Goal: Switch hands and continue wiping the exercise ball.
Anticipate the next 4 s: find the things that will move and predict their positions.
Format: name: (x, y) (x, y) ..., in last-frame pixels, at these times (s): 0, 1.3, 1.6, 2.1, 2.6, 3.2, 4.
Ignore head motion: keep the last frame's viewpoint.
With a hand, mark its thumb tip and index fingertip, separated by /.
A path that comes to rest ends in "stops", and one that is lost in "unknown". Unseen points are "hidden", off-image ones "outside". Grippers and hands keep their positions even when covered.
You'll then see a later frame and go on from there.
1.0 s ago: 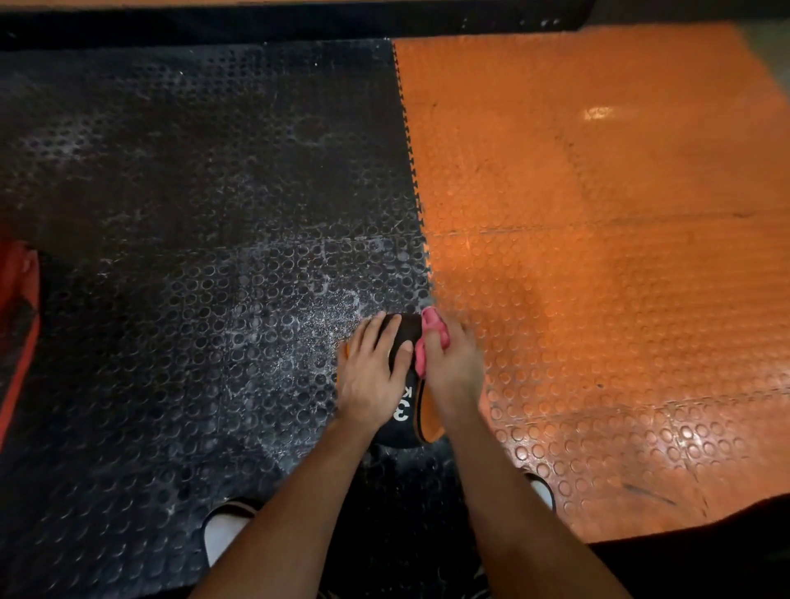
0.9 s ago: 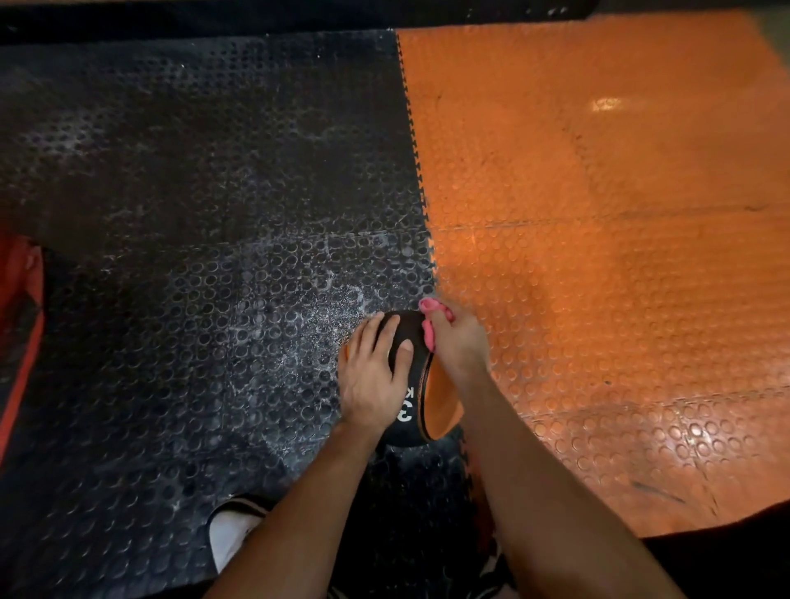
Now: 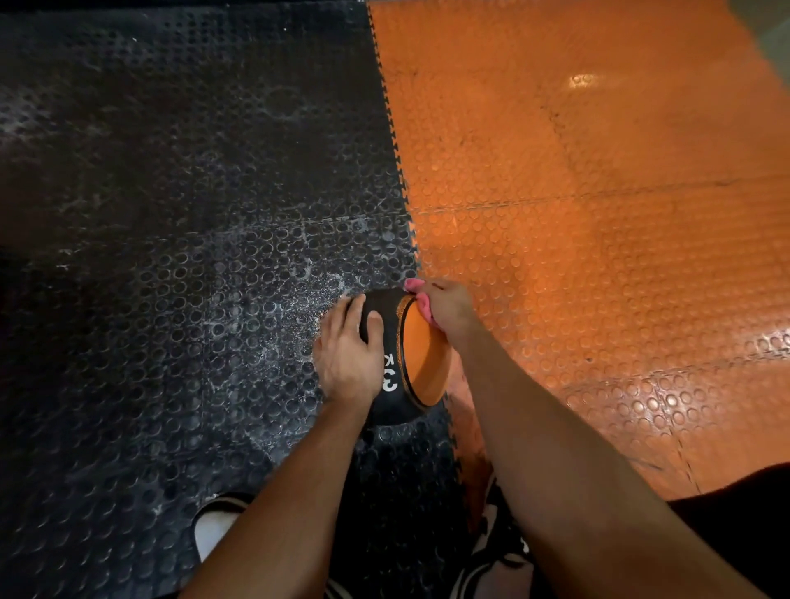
orange and black medicine ball: (388, 357) (382, 345) stops
pink cloth: (421, 299) (410, 376) (444, 350) (405, 352) (383, 274) (470, 344) (470, 361)
left hand: (372, 313)/(358, 297) (349, 297)/(339, 291) (358, 298)/(343, 290) (349, 292)/(339, 286) (369, 292)/(353, 286) (424, 324)/(382, 290) (421, 327)/(383, 281)
right hand: (417, 281)/(411, 289) (408, 381)/(436, 352) (455, 335)/(446, 326) (407, 364)/(421, 329) (380, 262)/(378, 269) (474, 323)/(475, 326) (457, 316)/(469, 287)

